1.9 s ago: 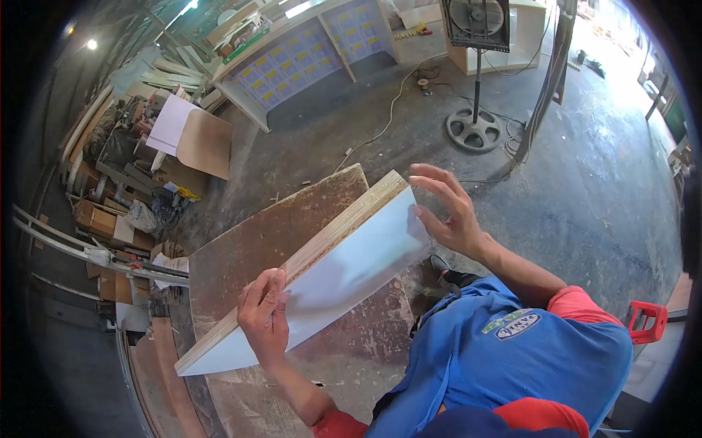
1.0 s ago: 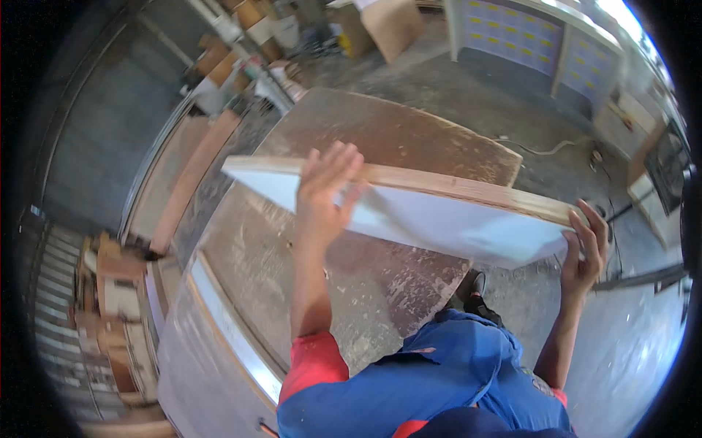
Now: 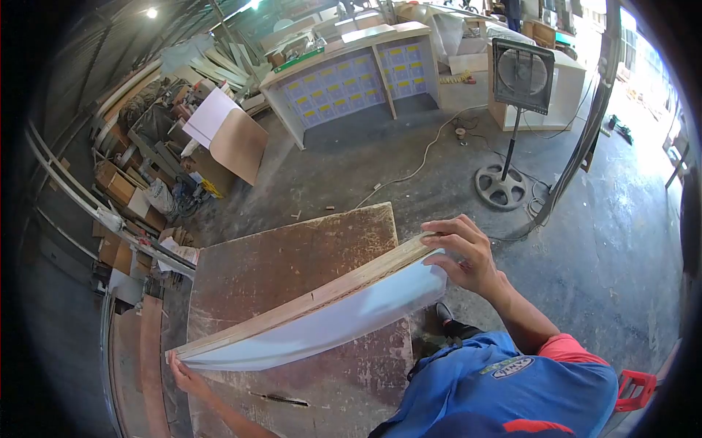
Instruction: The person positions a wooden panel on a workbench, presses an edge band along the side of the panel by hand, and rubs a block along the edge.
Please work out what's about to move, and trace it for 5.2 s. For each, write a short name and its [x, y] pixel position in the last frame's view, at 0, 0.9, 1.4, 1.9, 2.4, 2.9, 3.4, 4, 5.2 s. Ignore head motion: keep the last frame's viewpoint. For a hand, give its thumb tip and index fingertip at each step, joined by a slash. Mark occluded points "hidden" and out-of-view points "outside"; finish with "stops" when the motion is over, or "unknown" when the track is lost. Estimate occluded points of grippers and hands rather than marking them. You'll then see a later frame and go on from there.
left hand: [175, 358]/[172, 350] [204, 305]/[199, 297] unknown
right hand: [427, 258]/[428, 239] [357, 236]/[368, 230] [369, 237]/[370, 229] [359, 240]/[371, 232] [354, 241]/[373, 234] [357, 246]/[374, 239] stops

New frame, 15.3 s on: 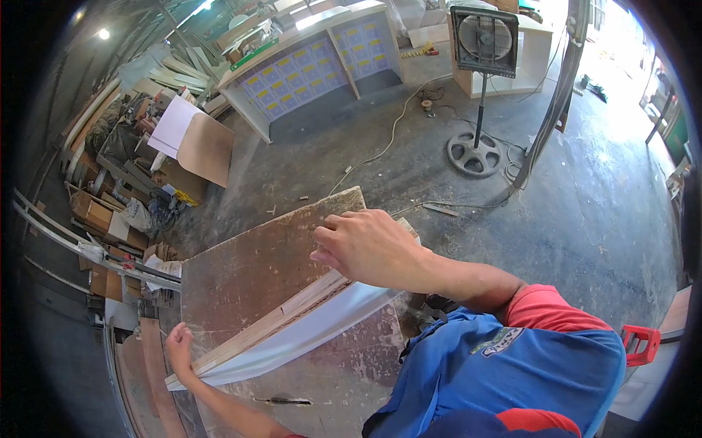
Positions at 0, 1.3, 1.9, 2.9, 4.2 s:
white laminated plywood panel stack: [293, 326] [301, 326] [300, 326] [307, 324] [325, 296]
left hand: [186, 328]/[183, 320] [186, 330]/[182, 320] [186, 330]/[182, 321] [178, 329]/[173, 321] [361, 330]/[336, 327]
right hand: [319, 253]/[336, 242] [326, 246]/[333, 236] [322, 246]/[335, 238] [414, 272]/[403, 240] [405, 232]/[414, 250]

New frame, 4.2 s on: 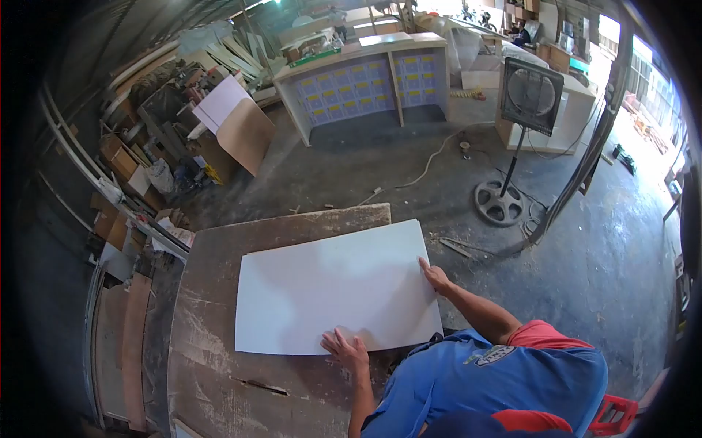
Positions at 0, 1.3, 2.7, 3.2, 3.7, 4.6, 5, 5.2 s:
white laminated plywood panel stack: [335, 293] [337, 309] stops
left hand: [358, 336]/[335, 327] [414, 327]/[417, 294] [412, 282]/[400, 261] [409, 282]/[400, 262] [413, 271]/[398, 245] [413, 265]/[402, 243] stops
right hand: [422, 255]/[425, 274] [505, 415]/[516, 408] outside outside/[470, 434] outside/[462, 428] outside/[463, 430] outside/[465, 429] unknown

